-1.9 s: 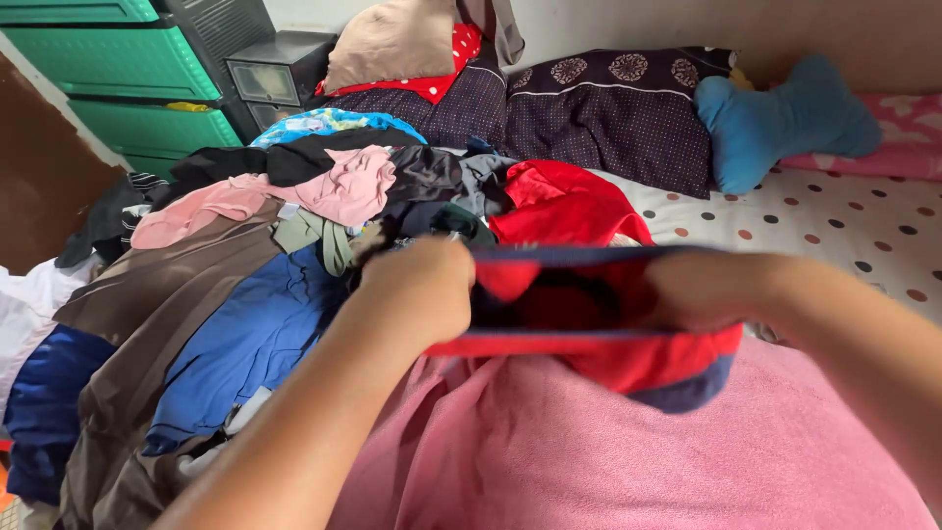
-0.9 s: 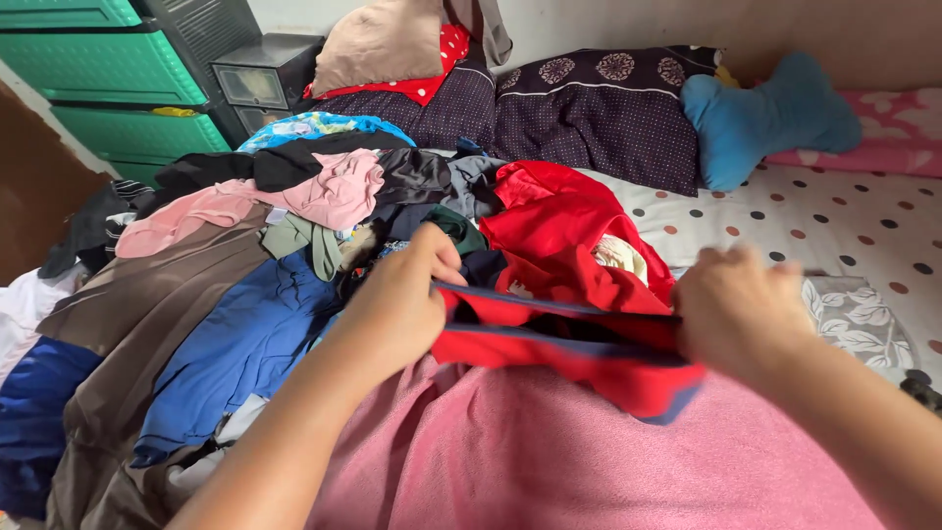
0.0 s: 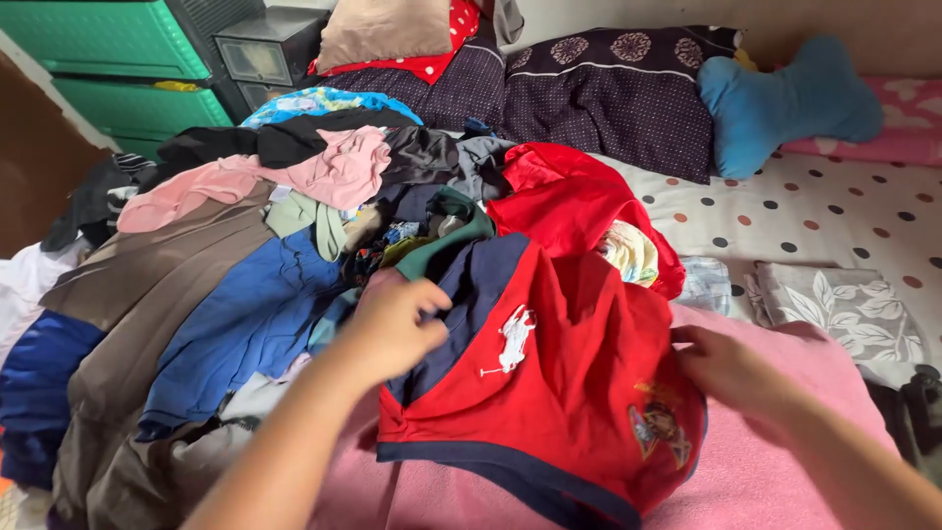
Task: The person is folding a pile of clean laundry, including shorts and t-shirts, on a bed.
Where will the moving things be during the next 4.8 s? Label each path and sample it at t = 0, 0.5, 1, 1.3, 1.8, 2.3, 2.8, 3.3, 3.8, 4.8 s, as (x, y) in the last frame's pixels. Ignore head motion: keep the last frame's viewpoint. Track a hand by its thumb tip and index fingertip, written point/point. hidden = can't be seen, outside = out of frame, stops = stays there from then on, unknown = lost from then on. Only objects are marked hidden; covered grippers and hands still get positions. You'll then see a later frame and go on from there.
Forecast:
red and navy Polo t-shirt: (552, 368) (559, 367) (547, 333) (544, 356) (528, 335) (539, 282) (537, 324) (495, 327) (501, 333) (678, 219)
left hand: (443, 331)/(442, 304) (473, 325)/(458, 341) (362, 248)/(408, 249) (427, 356)/(446, 337) (406, 283)/(448, 293) (268, 242)/(286, 245) (377, 308)/(364, 302) (284, 268)/(293, 274) (417, 472)/(430, 330) (468, 211)/(530, 223)
right hand: (679, 353)/(664, 340) (709, 323)/(686, 324) (744, 288)/(729, 297) (705, 353)/(681, 337) (683, 341)/(702, 321) (842, 286)/(828, 293) (751, 328)/(729, 311) (851, 298)/(868, 315) (668, 415)/(673, 327) (757, 26)/outside

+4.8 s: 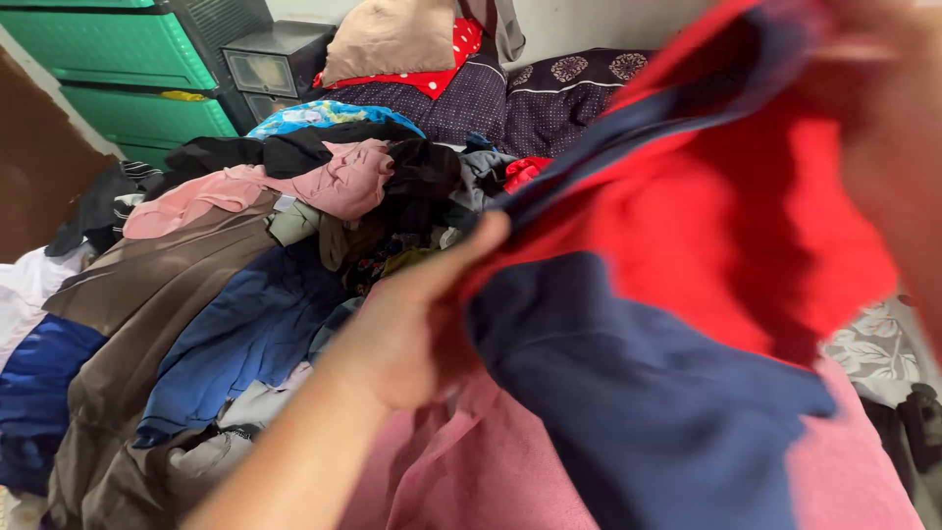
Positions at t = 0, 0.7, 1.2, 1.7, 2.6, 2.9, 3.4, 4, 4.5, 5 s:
red and navy Polo t-shirt: (692, 250) (461, 306) (508, 268) (462, 228) (526, 268) (548, 281) (515, 329) (550, 315) (558, 318) (548, 338)
left hand: (487, 234)/(546, 248) (517, 499)/(493, 368) (468, 289)/(493, 249) (319, 184)/(364, 149) (403, 216)/(378, 182) (449, 187)/(437, 202) (474, 155)/(493, 189) (467, 203)/(469, 183) (510, 208)/(523, 209) (503, 196)/(516, 217)
right hand: (777, 66)/(782, 37) (557, 411)/(551, 326) (558, 295)/(564, 266) (724, 163)/(703, 180) (590, 206)/(596, 216) (595, 238)/(587, 229) (518, 294)/(536, 259) (572, 248)/(569, 239) (593, 251)/(585, 238) (613, 291)/(544, 209)

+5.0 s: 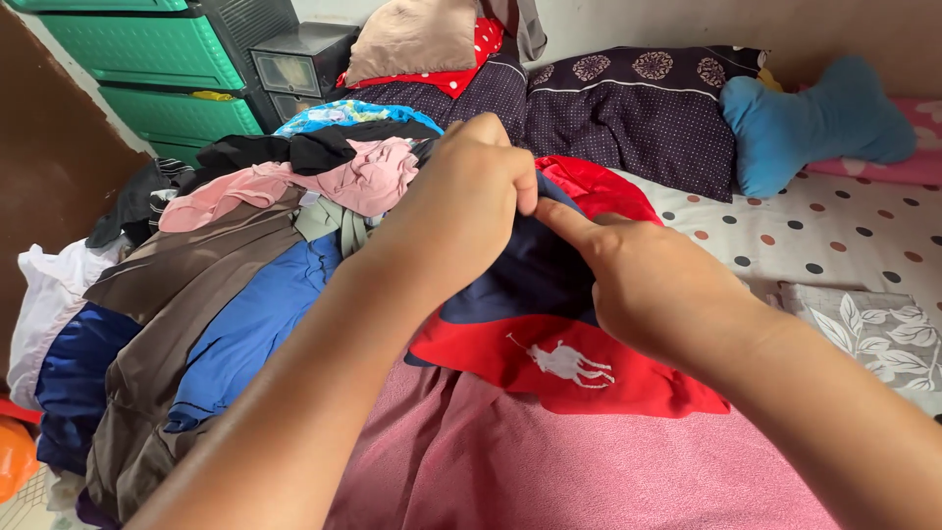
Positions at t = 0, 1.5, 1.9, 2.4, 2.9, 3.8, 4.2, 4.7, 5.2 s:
red and navy Polo t-shirt: (552, 327) (486, 296) (530, 327) (505, 314) (499, 309) (542, 344) (552, 353) (549, 318) (553, 303)
left hand: (506, 186)/(519, 206) (369, 245)/(347, 211) (465, 310)/(460, 273) (622, 351)/(608, 305) (619, 342)/(610, 333) (610, 231)/(598, 219) (609, 195)/(608, 194) (621, 164)/(625, 161) (549, 145)/(559, 148)
right hand: (616, 280)/(547, 200) (640, 316)/(641, 302) (632, 335)/(647, 323) (688, 249)/(686, 243) (651, 252)/(653, 254) (622, 301)/(645, 263) (606, 348)/(584, 312) (590, 353)/(574, 328) (619, 269)/(603, 265)

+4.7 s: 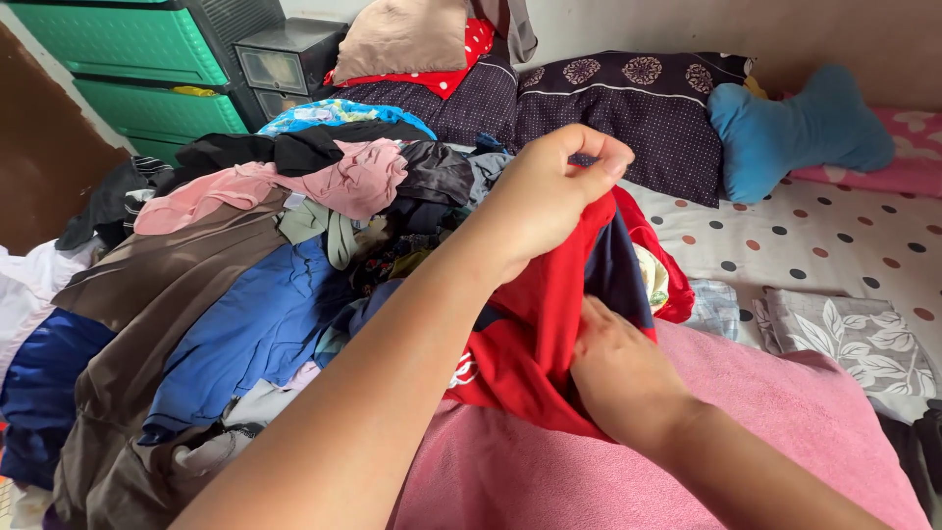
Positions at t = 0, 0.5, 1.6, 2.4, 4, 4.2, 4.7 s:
red and navy Polo t-shirt: (545, 324) (549, 308) (475, 316) (620, 360) (656, 364) (602, 347) (479, 309)
left hand: (619, 169)/(622, 166) (546, 149)/(555, 152) (671, 384)/(628, 354) (609, 283)/(622, 262) (460, 364)/(447, 310) (451, 294)/(459, 268) (316, 237)/(321, 191)
right hand: (585, 358)/(569, 333) (615, 274)/(599, 271) (640, 330)/(644, 332) (783, 263)/(769, 240) unknown

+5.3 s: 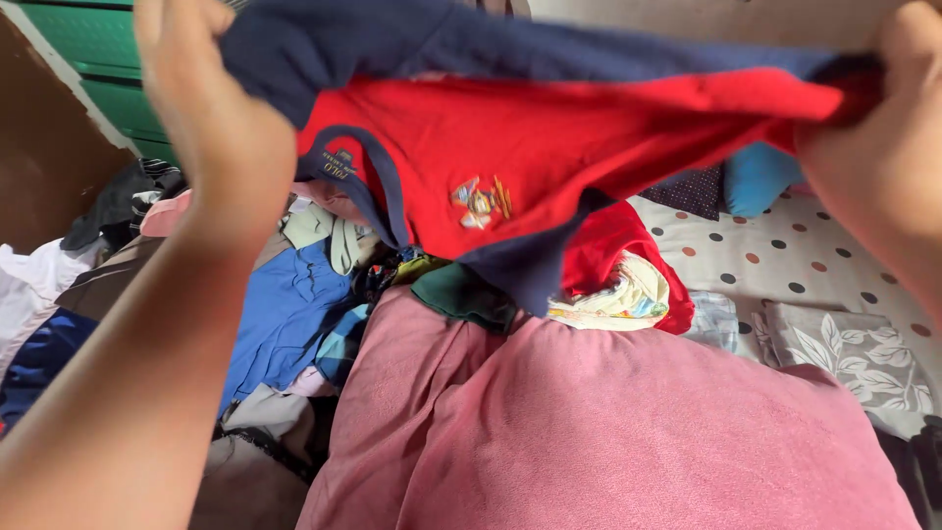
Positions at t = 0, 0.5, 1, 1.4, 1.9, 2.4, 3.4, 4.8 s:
red and navy Polo t-shirt: (515, 140) (525, 325) (532, 329) (533, 336) (534, 355) (543, 334) (551, 355) (533, 362)
left hand: (261, 81)/(241, 75) (384, 447)/(400, 351) (445, 418)/(460, 351) (410, 452)/(430, 409) (377, 455)/(393, 449) (334, 371)/(344, 339) (370, 319)/(372, 274) (288, 402)/(292, 403)
right hand: (753, 125)/(797, 92) (673, 430)/(645, 376) (670, 417)/(636, 364) (695, 435)/(681, 397) (725, 476)/(705, 436) (840, 400)/(815, 378) (795, 342)/(773, 351) (787, 428)/(777, 425)

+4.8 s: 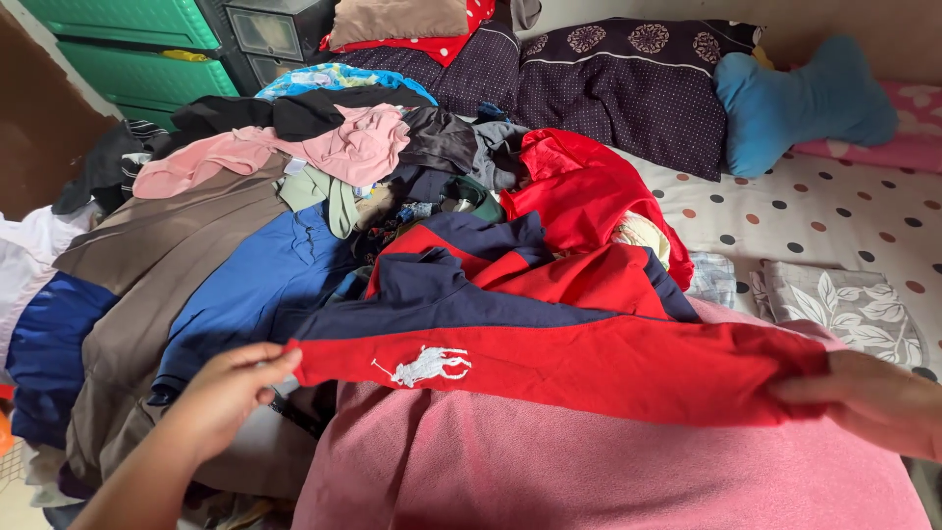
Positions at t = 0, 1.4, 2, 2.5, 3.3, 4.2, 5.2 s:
red and navy Polo t-shirt: (537, 324) (550, 323) (564, 252) (542, 324) (567, 350) (559, 341) (534, 338)
left hand: (298, 362)/(301, 364) (292, 356)/(291, 367) (278, 266)/(285, 273) (318, 409)/(302, 401) (493, 387)/(455, 330) (478, 315)/(458, 300) (454, 223)/(425, 235)
right hand: (782, 386)/(772, 383) (828, 394)/(790, 366) (828, 174)/(803, 189) (792, 347)/(781, 345) (637, 376)/(635, 311) (596, 329)/(577, 274) (518, 326)/(517, 298)

